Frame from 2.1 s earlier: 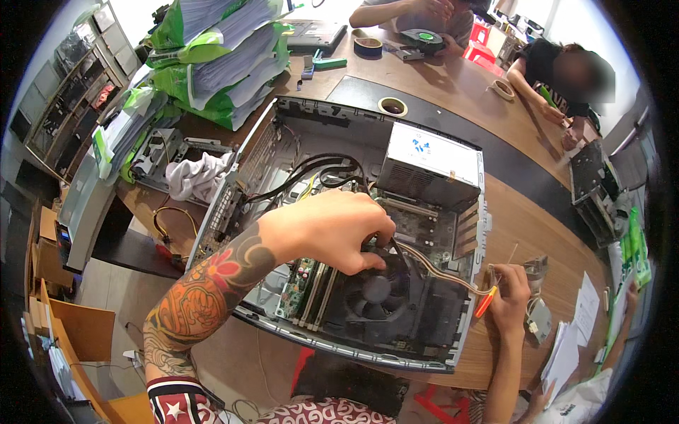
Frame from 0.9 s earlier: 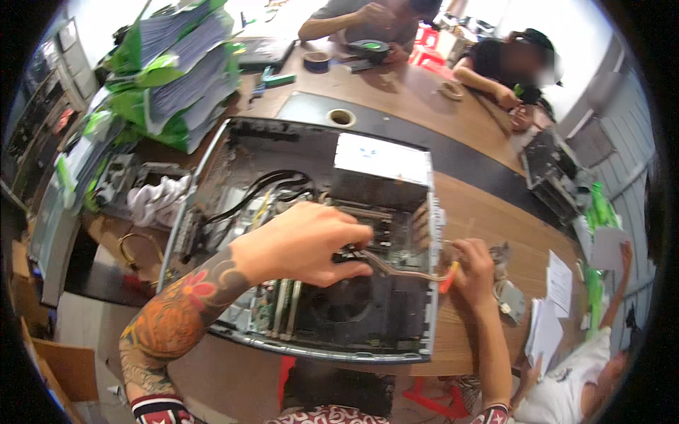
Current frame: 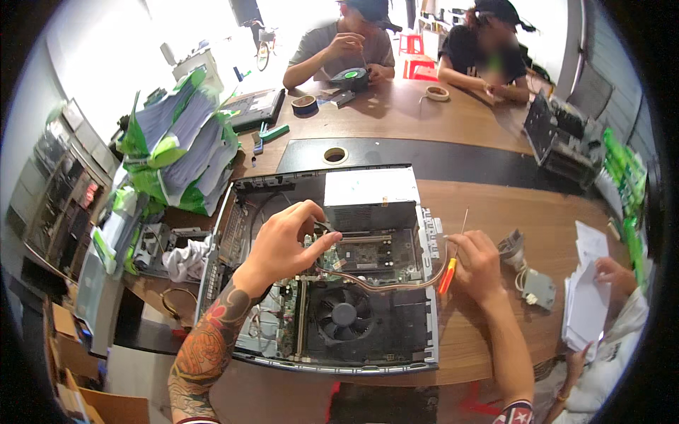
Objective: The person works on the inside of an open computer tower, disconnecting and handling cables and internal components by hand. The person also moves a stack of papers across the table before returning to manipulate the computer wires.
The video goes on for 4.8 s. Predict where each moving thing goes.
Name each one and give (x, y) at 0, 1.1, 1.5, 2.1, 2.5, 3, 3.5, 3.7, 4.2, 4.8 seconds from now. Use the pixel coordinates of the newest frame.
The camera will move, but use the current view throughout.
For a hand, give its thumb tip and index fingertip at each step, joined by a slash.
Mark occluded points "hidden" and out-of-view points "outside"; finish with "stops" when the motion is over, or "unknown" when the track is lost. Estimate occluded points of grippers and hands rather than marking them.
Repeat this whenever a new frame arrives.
orange and yellow screwdriver: (453, 263) (460, 267) (460, 267) (462, 269) (466, 273) (482, 261) (510, 237) (503, 240) stops
multicolored power cable: (371, 288) (260, 218) (283, 176) (292, 184) (293, 183) (292, 184) (299, 182) (289, 181) (294, 179) (286, 180)
left hand: (340, 239)/(321, 224) (259, 190)/(253, 200) (300, 224)/(302, 215) (310, 233)/(312, 229) (307, 231)/(310, 228) (315, 233)/(311, 229) (320, 230)/(320, 229) (310, 231)/(313, 229) (315, 230)/(315, 229) (309, 233)/(305, 231)
right hand: (451, 248)/(454, 237) (454, 247)/(460, 242) (457, 248)/(462, 241) (457, 250)/(462, 244) (460, 252)/(461, 244) (467, 243)/(466, 236) (507, 229)/(483, 249) (502, 233)/(477, 258) (497, 233)/(470, 258) (496, 233)/(470, 258)

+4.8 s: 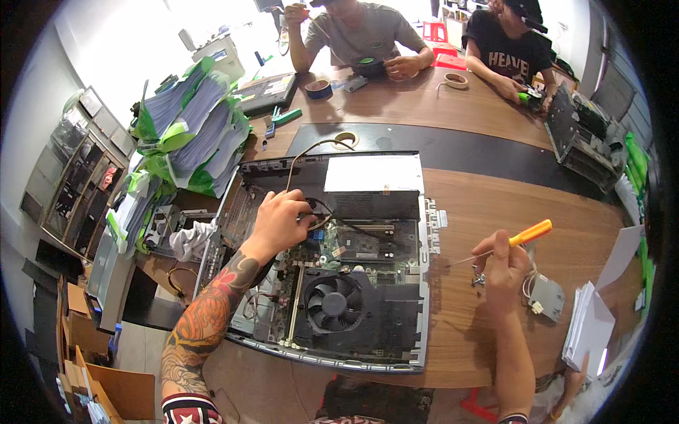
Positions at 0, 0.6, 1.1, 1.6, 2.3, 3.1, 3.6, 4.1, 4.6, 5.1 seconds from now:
orange and yellow screwdriver: (509, 243) (507, 246) (503, 245) (500, 247) stops
multicolored power cable: (293, 163) (298, 165) (298, 164) (298, 165) (294, 164) (332, 175) (331, 171) stops
left hand: (314, 218)/(310, 215) (313, 216)/(310, 216) (314, 221)/(314, 213) (313, 219)/(314, 216) (314, 222)/(316, 213) (337, 236)/(339, 229) (331, 238)/(336, 231) stops
right hand: (505, 231)/(476, 256) (501, 233)/(478, 260) (497, 234)/(475, 259) (495, 235)/(474, 261) (491, 235)/(472, 261) (485, 237)/(467, 262) stops

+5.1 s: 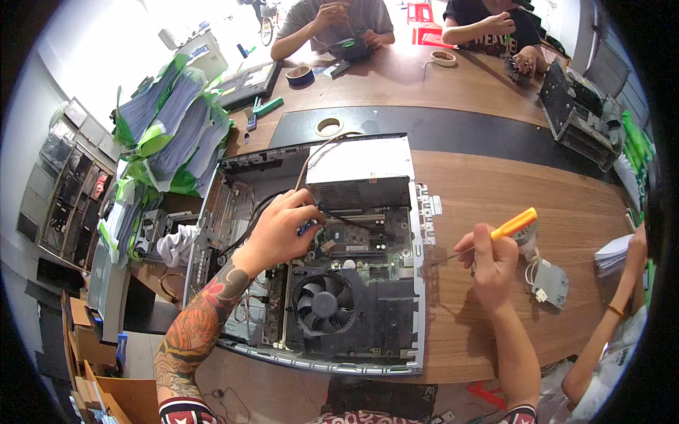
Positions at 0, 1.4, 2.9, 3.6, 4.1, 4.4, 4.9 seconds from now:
orange and yellow screwdriver: (493, 234) (484, 240) (452, 235) (448, 218) (443, 218) (447, 221) (465, 245)
left hand: (315, 227)/(319, 222) (314, 227)/(316, 223) (300, 226)/(303, 222) (294, 210)/(299, 195) (294, 212)/(301, 199) (303, 219)/(301, 210) (314, 224)/(310, 219)
right hand: (480, 225)/(461, 253) (468, 230)/(454, 256) (440, 237)/(433, 251) (437, 224)/(435, 240) (436, 223)/(444, 228) (440, 228)/(449, 233) (451, 241)/(458, 248)

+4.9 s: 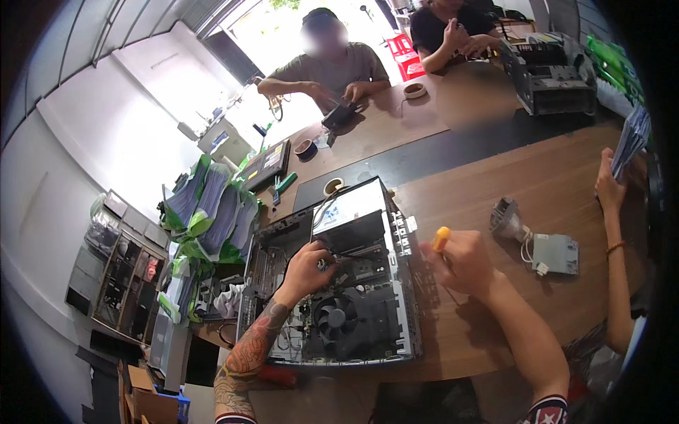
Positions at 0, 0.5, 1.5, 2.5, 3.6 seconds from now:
right hand: (422, 247)/(434, 251) (428, 248)/(443, 260) (424, 251)/(441, 263) (421, 260)/(439, 264) (420, 263)/(436, 263)

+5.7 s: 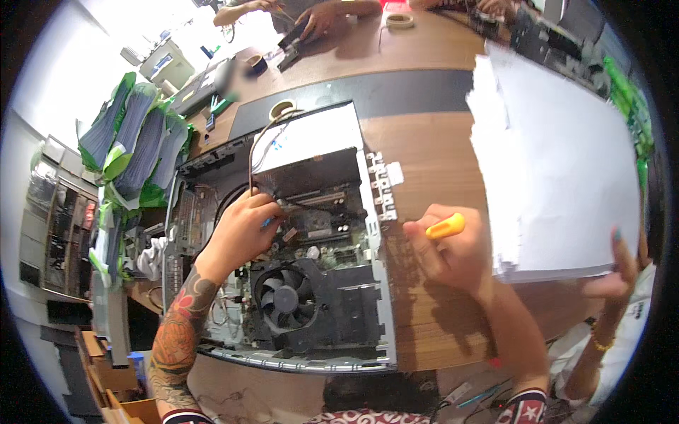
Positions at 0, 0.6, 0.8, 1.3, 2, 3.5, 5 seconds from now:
orange and yellow screwdriver: (432, 232) (397, 198) (417, 191) (426, 174) hidden outside hidden
multicolored power cable: (255, 146) (272, 169) stops
black cable bundle: (228, 200) (225, 219) stops
stack of white paper: (557, 175) (557, 175) (557, 175) (560, 164) (602, 135) (58, 265) (132, 155)
left hand: (275, 222)/(281, 216) (264, 246)/(257, 199) (494, 320)/(574, 247) (544, 228)/(569, 178) (598, 206)/(600, 134) (66, 275)/(69, 275) (135, 162)/(140, 166)
right hand: (410, 224)/(428, 245) (402, 214)/(407, 199) (520, 186)/(502, 174) (537, 178)/(526, 178) (533, 147)/(525, 162) outside/(375, 18) unknown

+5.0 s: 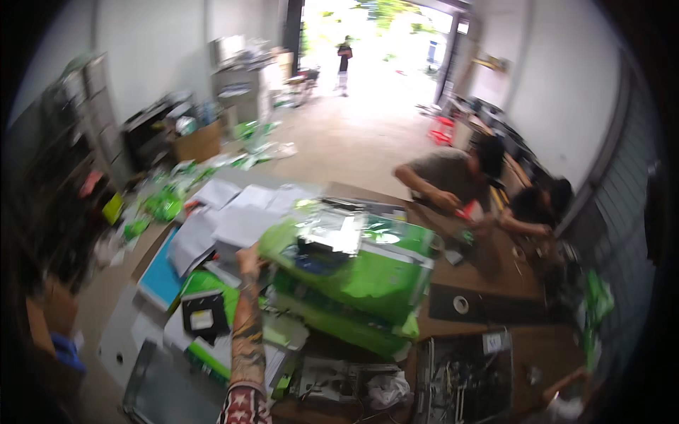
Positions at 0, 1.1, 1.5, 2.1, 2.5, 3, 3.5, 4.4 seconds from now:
orange and yellow screwdriver: hidden (541, 345) (519, 357) (516, 358) (520, 355) (516, 357) (515, 354) (525, 367)
black cable bundle: (441, 376) (441, 376) (441, 376) (435, 356) (434, 356) (432, 352) (440, 355) (440, 355)
left hand: (254, 243)/(255, 250) outside/(415, 421) (460, 418)/(458, 416) (440, 383)/(440, 377) (442, 381)/(438, 377) (442, 378)/(437, 375) outside outside

